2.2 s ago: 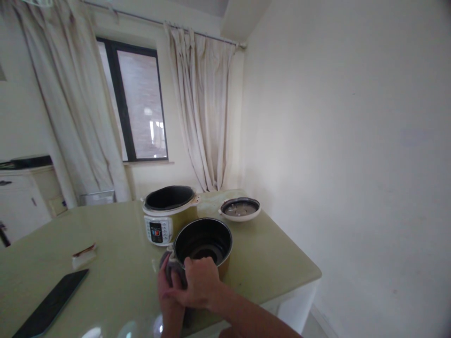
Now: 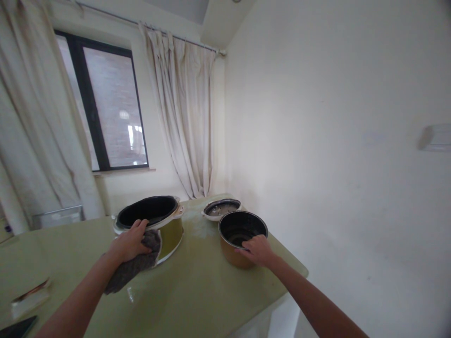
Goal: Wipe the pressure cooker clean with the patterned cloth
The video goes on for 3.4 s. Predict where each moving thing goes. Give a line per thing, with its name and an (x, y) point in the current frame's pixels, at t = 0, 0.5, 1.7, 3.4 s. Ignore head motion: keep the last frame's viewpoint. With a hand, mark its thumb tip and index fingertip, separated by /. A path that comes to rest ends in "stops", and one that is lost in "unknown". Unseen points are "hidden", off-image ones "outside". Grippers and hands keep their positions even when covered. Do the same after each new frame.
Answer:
gray patterned cloth: (134, 263) (132, 298) (138, 233) (137, 267)
orange inner pot with black lining: (243, 238) (238, 232) (235, 230) (235, 230)
white and gold pressure cooker: (150, 232) (146, 251) (152, 287) (152, 278)
left hand: (148, 246)/(149, 226) (155, 268)/(156, 244) (128, 225)/(130, 220) (137, 224)/(139, 231)
right hand: (236, 248)/(247, 251) (229, 240)/(239, 241) (154, 241)/(143, 230) (137, 276)/(122, 270)

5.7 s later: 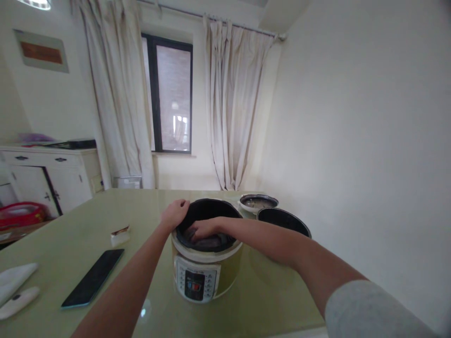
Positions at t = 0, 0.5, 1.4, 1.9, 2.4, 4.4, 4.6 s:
gray patterned cloth: (206, 240) (207, 221) (204, 241) (214, 239) (216, 238) (216, 227) (220, 236)
left hand: (187, 200)/(188, 207) (188, 201)/(188, 207) (187, 201)/(188, 207) (188, 203)/(189, 207) (188, 202)/(189, 206) (180, 193)/(188, 206) (180, 192)/(188, 205)
right hand: (193, 241)/(185, 245) (201, 226)/(201, 230) (201, 246)/(194, 252) (205, 248)/(202, 248) (219, 242)/(208, 244) (214, 222)/(211, 222) (218, 239)/(213, 239)

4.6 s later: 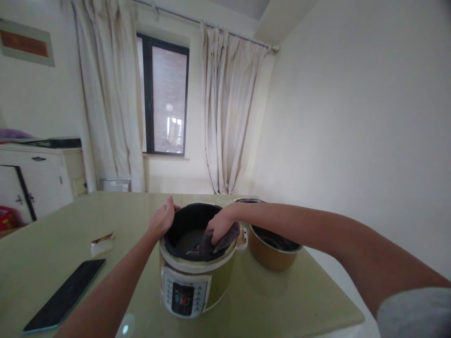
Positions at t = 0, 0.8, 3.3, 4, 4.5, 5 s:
gray patterned cloth: (213, 243) (185, 237) (216, 243) (207, 236) (195, 245) (193, 235)
right hand: (210, 247)/(205, 247) (183, 252)/(177, 231) (215, 245)/(205, 249) (212, 232)/(209, 227) (197, 252)/(188, 248) (191, 231)/(193, 235)

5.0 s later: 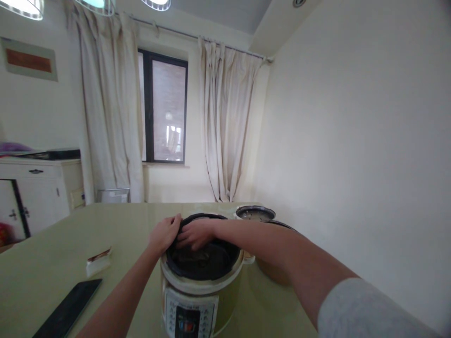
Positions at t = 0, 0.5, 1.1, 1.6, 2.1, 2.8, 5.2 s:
gray patterned cloth: (196, 250) (204, 258) (192, 264) (186, 264) (210, 241) (207, 260) (194, 262)
right hand: (194, 245)/(196, 250) (205, 262)/(199, 258) (189, 265)/(184, 254) (182, 265)/(175, 254) (204, 240)/(205, 241) (195, 265)/(193, 268) (191, 286)/(193, 261)

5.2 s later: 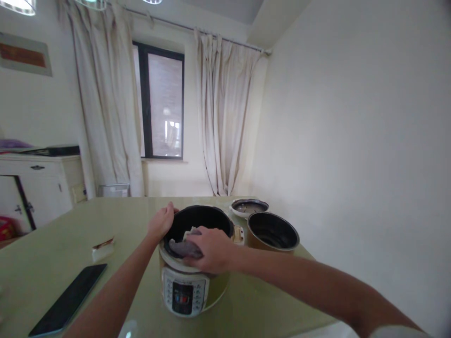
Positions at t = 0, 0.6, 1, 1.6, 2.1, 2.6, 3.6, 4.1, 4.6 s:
gray patterned cloth: (188, 246) (183, 251) (178, 253) (192, 206) (204, 206) (214, 214) (215, 233) (199, 207) (183, 214)
right hand: (185, 265)/(187, 245) (184, 282)/(186, 248) (183, 280)/(184, 255) (202, 208)/(196, 204) (211, 215)/(206, 206) (220, 223)/(215, 214) (223, 238)/(217, 227) (203, 208)/(202, 198) (178, 213)/(179, 203)

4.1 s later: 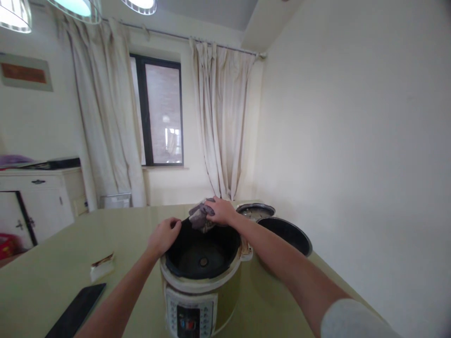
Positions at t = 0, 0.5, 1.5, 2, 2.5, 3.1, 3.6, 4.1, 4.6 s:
gray patterned cloth: (202, 216) (184, 225) (197, 239) (209, 259) (190, 255) (197, 237) (203, 257) (218, 257) (210, 242)
right hand: (206, 217)/(205, 206) (179, 223)/(180, 212) (198, 241)/(199, 241) (208, 268)/(208, 269) (182, 259)/(181, 255) (199, 240)/(203, 242) (195, 253)/(198, 243) (225, 271)/(229, 239) (225, 273)/(226, 256)

